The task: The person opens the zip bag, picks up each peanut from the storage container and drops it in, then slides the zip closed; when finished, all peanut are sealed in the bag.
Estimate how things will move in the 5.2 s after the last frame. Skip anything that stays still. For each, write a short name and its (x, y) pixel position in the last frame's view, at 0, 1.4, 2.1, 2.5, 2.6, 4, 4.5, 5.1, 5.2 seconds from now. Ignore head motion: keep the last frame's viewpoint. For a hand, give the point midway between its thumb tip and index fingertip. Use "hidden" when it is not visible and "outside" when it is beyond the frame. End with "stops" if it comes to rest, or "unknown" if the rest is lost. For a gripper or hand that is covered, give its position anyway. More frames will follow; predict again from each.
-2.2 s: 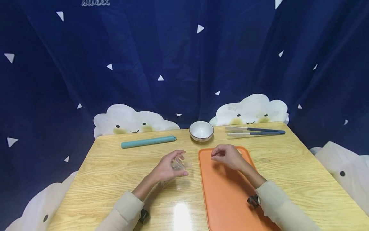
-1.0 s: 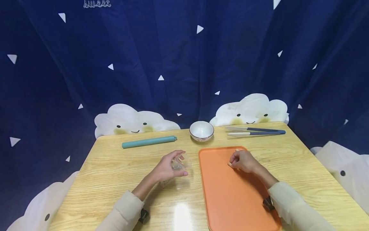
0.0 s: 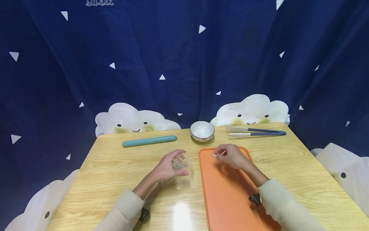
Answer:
peanut in shell: (239, 151) (239, 151) (238, 151) (238, 151) (239, 151) (225, 147) (205, 153) hidden hidden
right hand: (217, 156) (202, 156) (232, 148) (238, 148) (239, 149) (228, 148) (208, 154) (192, 159) (192, 159)

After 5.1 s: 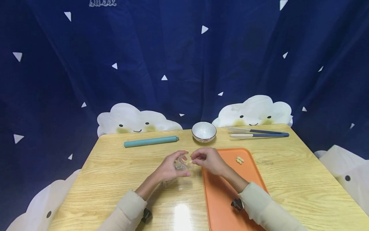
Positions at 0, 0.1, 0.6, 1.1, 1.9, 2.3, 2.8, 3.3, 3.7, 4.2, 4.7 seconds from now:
peanut in shell: (240, 159) (240, 159) hidden hidden (239, 158) (239, 156) (228, 153) (209, 153) (195, 156) hidden hidden
right hand: (194, 160) (194, 160) (213, 157) (233, 153) (242, 159) (241, 157) (231, 153) (212, 153) (198, 155) (192, 161) (207, 158)

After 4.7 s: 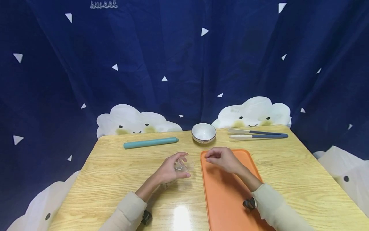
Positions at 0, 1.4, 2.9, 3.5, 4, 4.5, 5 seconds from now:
peanut in shell: hidden (237, 162) (201, 157) hidden hidden hidden hidden
left hand: (191, 163) (190, 163) (191, 164) (190, 163) (189, 163) (182, 159) (175, 158)
right hand: (207, 159) (239, 163) (203, 157) (191, 162) (189, 170) (194, 163) (193, 161)

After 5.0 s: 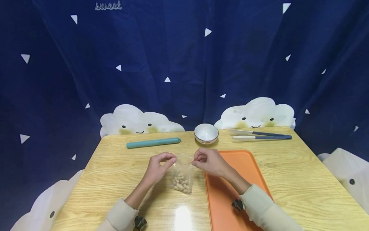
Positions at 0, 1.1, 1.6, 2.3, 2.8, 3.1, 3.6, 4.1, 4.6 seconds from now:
left hand: (178, 159) (176, 160) (178, 159) (181, 161) (183, 162) (184, 163) (180, 163) (175, 166) (173, 168)
right hand: (195, 162) (196, 159) (192, 158) (189, 161) (187, 162) (187, 163) (190, 163) (197, 163) (200, 164)

